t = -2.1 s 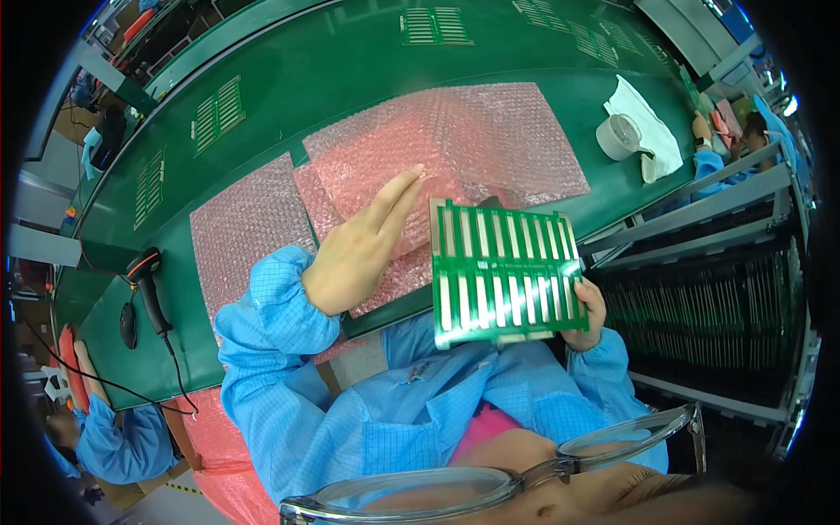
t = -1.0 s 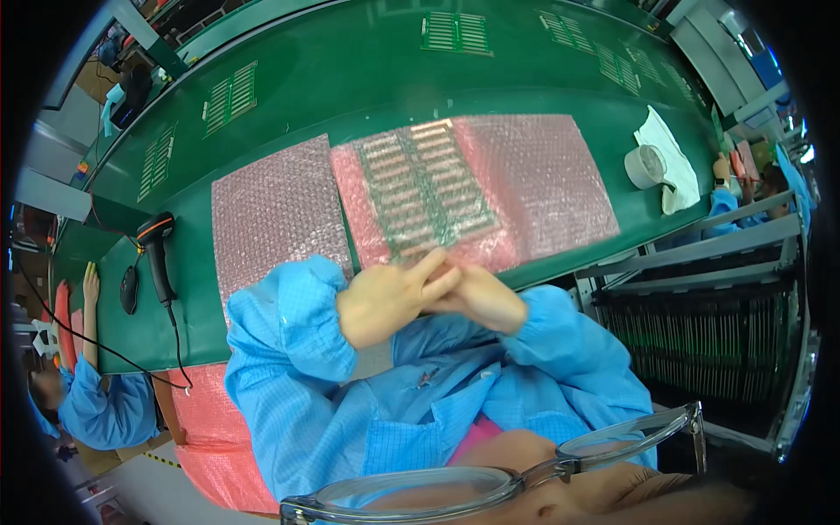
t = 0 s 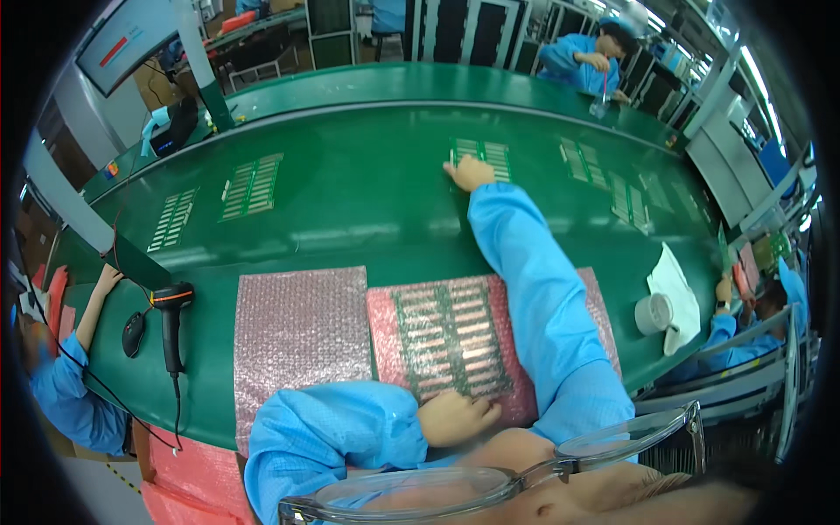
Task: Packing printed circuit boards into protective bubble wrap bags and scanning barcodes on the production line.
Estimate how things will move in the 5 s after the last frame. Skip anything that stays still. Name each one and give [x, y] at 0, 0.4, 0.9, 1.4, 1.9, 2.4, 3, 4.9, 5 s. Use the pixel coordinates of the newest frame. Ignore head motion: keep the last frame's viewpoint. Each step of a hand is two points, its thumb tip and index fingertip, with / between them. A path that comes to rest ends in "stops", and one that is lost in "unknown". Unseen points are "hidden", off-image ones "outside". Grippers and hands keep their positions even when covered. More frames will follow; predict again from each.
green circuit board panel: [480, 161] [471, 165] [596, 367] [581, 384] [560, 447] [585, 385] [560, 321] hidden hidden
pink bubble wrap package: [486, 339] [486, 339] [486, 339] [486, 339] [532, 338] [539, 345] [499, 325] [464, 358] [453, 382]
left hand: [480, 424]/[493, 408] [475, 430]/[492, 412] [475, 421]/[491, 406] [530, 401]/[529, 394] [552, 366]/[545, 362] [566, 393]/[560, 385] [542, 344]/[532, 315] [443, 395]/[433, 358] [426, 436]/[411, 392]
right hand: [448, 161]/[469, 161] [461, 163]/[472, 165] [567, 396]/[575, 399] [591, 414]/[577, 435] [593, 475]/[571, 483] [583, 409]/[559, 427] [579, 387]/[567, 392] [511, 332]/[502, 330] [516, 354]/[499, 341]

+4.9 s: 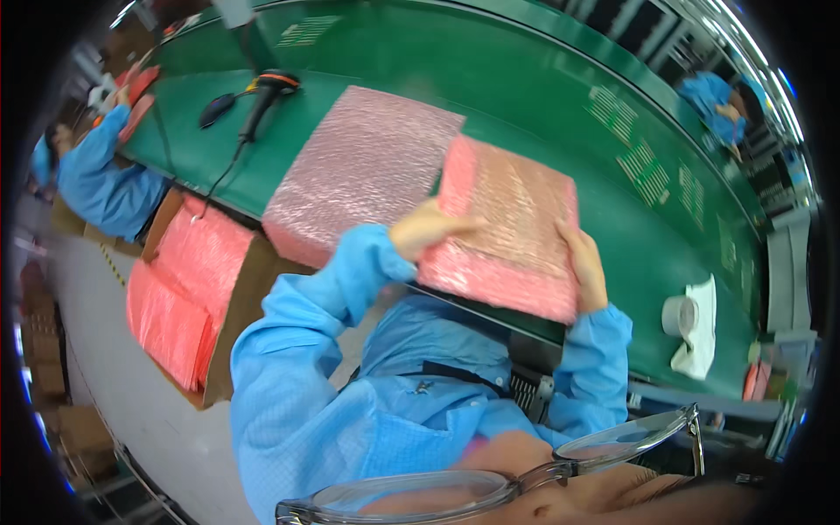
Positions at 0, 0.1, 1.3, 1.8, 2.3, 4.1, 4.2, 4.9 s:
pink bubble wrap package: [505, 227] [490, 231] [179, 141] [166, 156] stops
stack of pink bubble wrap bags: [203, 252] [203, 252] [203, 252] [203, 252] [199, 246] [350, 199] [357, 188] [363, 181]
black and orange barcode scanner: [264, 101] [264, 101] [264, 101] [264, 101] [264, 101] [264, 101] [264, 101] [383, 2]
left hand: [482, 223]/[484, 200] [453, 243]/[456, 209] [158, 181]/[153, 184] [245, 262]/[228, 256] [217, 271]/[206, 261] [245, 273]/[249, 258] [216, 241]/[192, 240] [373, 30]/[357, 24]
right hand: [556, 220]/[548, 222] [557, 224]/[545, 214] [409, 279]/[374, 230] [405, 275]/[365, 230] [404, 272]/[368, 229] [441, 131]/[449, 121] [442, 127]/[453, 120] [426, 286]/[418, 239]

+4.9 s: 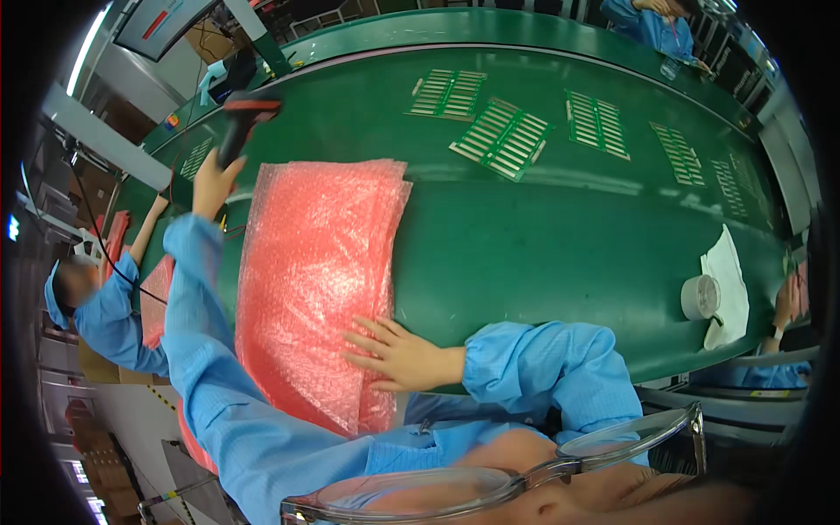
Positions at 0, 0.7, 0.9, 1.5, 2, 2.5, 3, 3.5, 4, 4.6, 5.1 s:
black and orange barcode scanner: [240, 129] [433, 78] [447, 114] [454, 136] [495, 95] [537, 92] [577, 95] [661, 143] [682, 159] [721, 161] [713, 164]
left hand: [247, 159]/[235, 158] [410, 100]/[401, 86] [411, 124]/[413, 104] [412, 142]/[422, 120] [457, 115]/[449, 91] [502, 110]/[491, 87] [550, 103]/[544, 83] [634, 149]/[627, 125] [663, 168]/[656, 150] [709, 173]/[703, 161] [698, 173]/[693, 161]
right hand: [377, 384]/[348, 349] [408, 366]/[387, 352] [413, 362]/[390, 349] [421, 370]/[397, 353] [437, 378]/[415, 359] [455, 382]/[436, 365] [453, 383]/[433, 366] [463, 387]/[439, 367] [483, 368]/[463, 348] [531, 341]/[517, 325] [549, 322]/[537, 307]

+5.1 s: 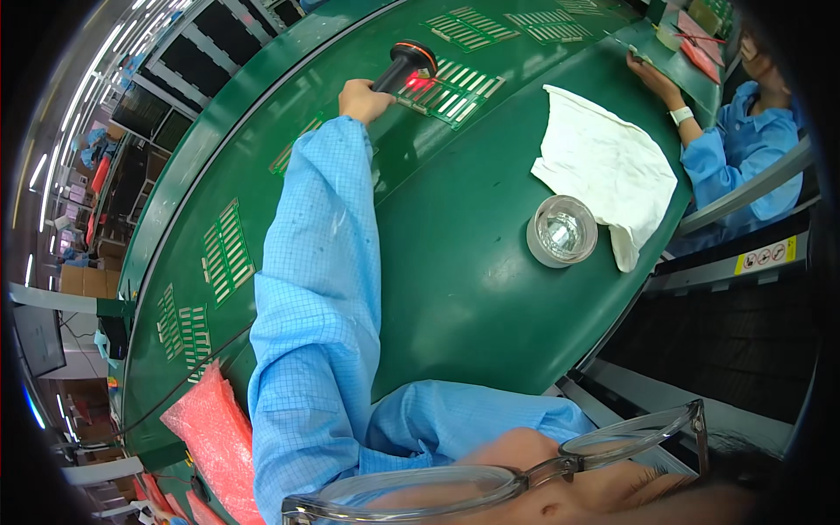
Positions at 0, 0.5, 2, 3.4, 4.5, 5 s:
black and orange barcode scanner: [403, 67] [394, 71] [122, 475] [208, 479] stops
green circuit board panel: [449, 91] [449, 91] [387, 127] [424, 181] [507, 286] [507, 286]
green circuit board panel: [471, 28] [471, 28] [471, 28] [381, 140] [340, 395] [340, 395]
pink bubble wrap bag: hidden hidden hidden hidden [254, 459] [228, 467]
left hand: [394, 101]/[382, 93] [379, 107]/[369, 96] [134, 503]/[122, 500] [368, 172]/[367, 167] [248, 440]/[236, 439] [259, 503]/[241, 500]
right hand: [317, 448]/[304, 442] [301, 444]/[292, 437] [321, 109]/[318, 95] [413, 141]/[414, 149] [339, 323]/[352, 308] [218, 392]/[218, 376]

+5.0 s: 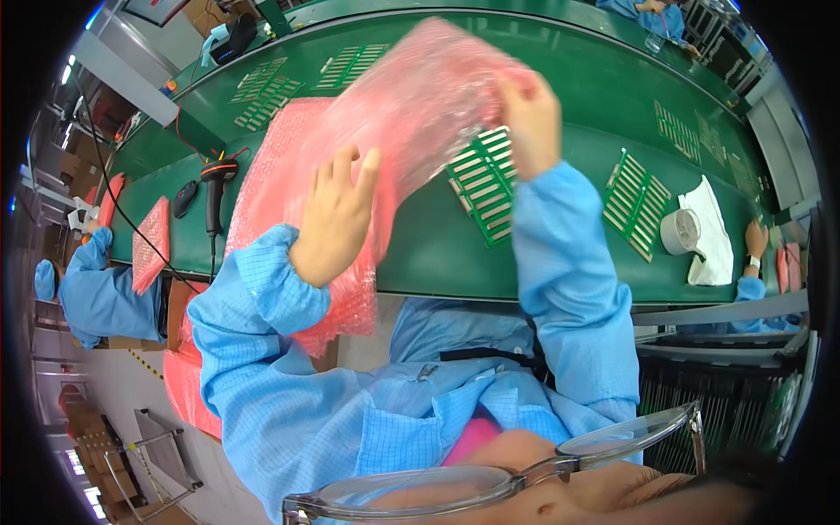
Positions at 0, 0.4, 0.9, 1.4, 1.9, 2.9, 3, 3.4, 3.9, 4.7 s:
green circuit board panel: [635, 203] [635, 203] [635, 203] [635, 203] [635, 203] [635, 203] [635, 203] [635, 203] [635, 203] [620, 232]
green circuit board panel: [488, 181] [494, 181] [510, 269] [509, 284] [509, 224] [434, 167] [435, 165] [467, 169] [475, 166] [475, 166]
pink bubble wrap bag: [400, 118] [476, 99] [485, 138] [504, 177] [493, 171] [479, 168] [479, 165] [523, 177] [517, 179] [526, 176]
left hand: [357, 180]/[369, 149] [412, 160]/[416, 131] [465, 162]/[464, 153] [450, 217]/[465, 209] [456, 245]/[492, 199] [445, 224]/[445, 210] [448, 222]/[449, 209] [458, 230]/[473, 209] [481, 222]/[491, 204] [546, 187]/[543, 183]
right hand: [496, 75]/[496, 73] [451, 198]/[469, 189] [472, 316]/[484, 313] [541, 316]/[529, 310] [532, 264]/[522, 257] [591, 147]/[608, 152] [588, 145]/[604, 146] [647, 170]/[655, 168] [615, 218]/[623, 215] [576, 229]/[580, 235]

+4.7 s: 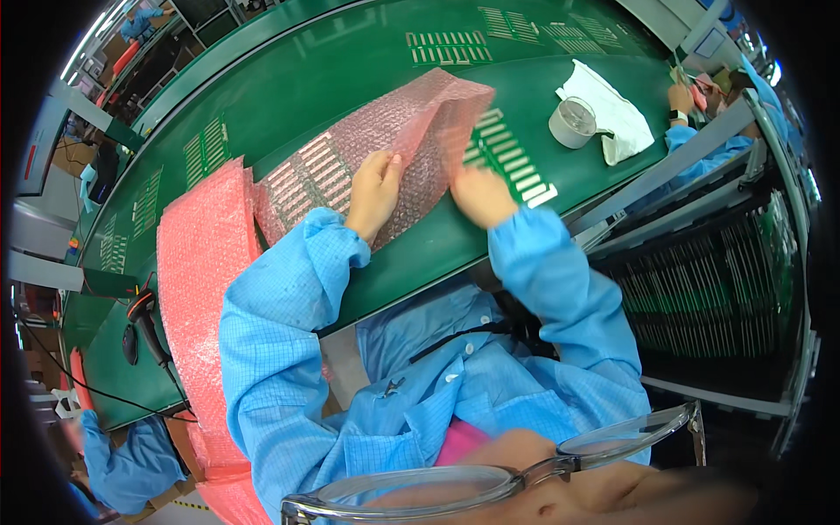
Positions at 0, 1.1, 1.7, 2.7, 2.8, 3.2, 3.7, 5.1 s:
green circuit board panel: [501, 160] [455, 193] [428, 126] [366, 142] [369, 139] [326, 187] [335, 201] hidden
pink bubble wrap bag: [378, 160] [382, 154] [376, 168] [335, 187] [336, 182] [316, 204] [304, 215] [304, 215]
pink bubble wrap bag: hidden hidden hidden hidden hidden hidden [205, 304] [370, 211]
left hand: [398, 161]/[396, 158] [434, 152]/[435, 138] [406, 130]/[388, 119] [382, 142]/[378, 139] [379, 146]/[382, 140] [382, 230]/[394, 207] [307, 364]/[289, 336] [156, 325]/[144, 331]
right hand: [457, 181]/[465, 183] [478, 203]/[463, 216] [442, 164]/[444, 160] [390, 57]/[371, 69] [346, 84]/[340, 86] [279, 141]/[297, 140] [301, 183]/[291, 161] [505, 190]/[488, 176]

